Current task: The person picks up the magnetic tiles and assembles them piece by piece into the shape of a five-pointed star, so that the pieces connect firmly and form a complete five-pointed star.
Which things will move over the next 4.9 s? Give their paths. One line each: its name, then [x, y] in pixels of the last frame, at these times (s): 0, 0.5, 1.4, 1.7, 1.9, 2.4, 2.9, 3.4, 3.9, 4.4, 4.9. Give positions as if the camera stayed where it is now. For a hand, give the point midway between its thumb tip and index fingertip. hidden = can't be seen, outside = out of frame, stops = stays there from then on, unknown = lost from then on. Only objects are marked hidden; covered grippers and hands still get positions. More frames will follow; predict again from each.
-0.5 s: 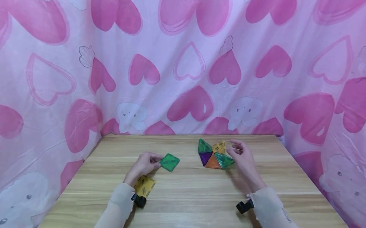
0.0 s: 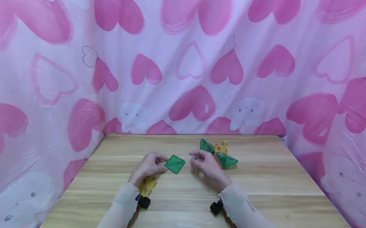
green magnetic tile pair: [175, 164] [179, 167] [181, 165] [182, 165] [182, 165] [181, 163] [182, 163] [184, 164] [192, 162] stops
multicolored magnetic tile star assembly: [217, 154] [217, 154] [217, 154] [217, 154] [217, 154] [217, 154] [217, 154] [215, 155] [209, 158] stops
left hand: [168, 166] [172, 169] [174, 165] [175, 163] [175, 162] [172, 161] [173, 161] [175, 161] [184, 159] stops
right hand: [191, 160] [187, 167] [187, 163] [188, 162] [188, 162] [193, 153] [235, 138] [228, 146] [224, 148] [222, 150] [221, 150]

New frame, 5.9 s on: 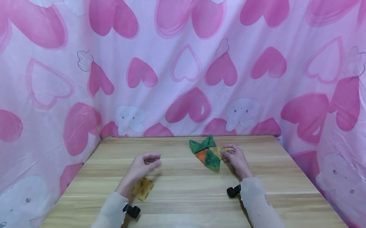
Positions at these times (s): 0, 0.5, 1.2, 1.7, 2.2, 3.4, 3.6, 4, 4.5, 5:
yellow magnetic tile pair: [144, 188] [145, 189] [150, 183] [165, 171] [177, 161] [176, 163] stops
left hand: [160, 160] [141, 177] [144, 186] [159, 175] [173, 164] [174, 166] stops
right hand: [224, 150] [223, 149] [223, 149] [223, 149] [225, 148] [206, 141] [192, 154] [188, 168] [187, 166] [186, 163]

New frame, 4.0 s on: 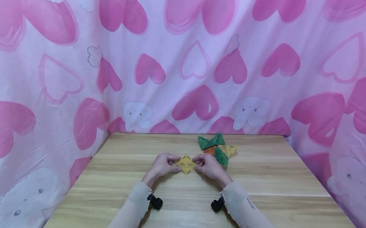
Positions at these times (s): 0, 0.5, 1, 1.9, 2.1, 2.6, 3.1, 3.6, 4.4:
yellow magnetic tile pair: [186, 165] [186, 164] [187, 163] [187, 162] [187, 162] [186, 163] [188, 161] [196, 154] [196, 153]
multicolored magnetic tile star assembly: [218, 149] [218, 149] [218, 149] [218, 149] [218, 149] [218, 149] [205, 151] [204, 150] [203, 148]
left hand: [181, 165] [182, 165] [182, 163] [179, 162] [179, 161] [179, 162] [180, 159] [189, 154] [189, 150]
right hand: [194, 166] [194, 164] [193, 161] [196, 157] [204, 147] [236, 143] [222, 153] stops

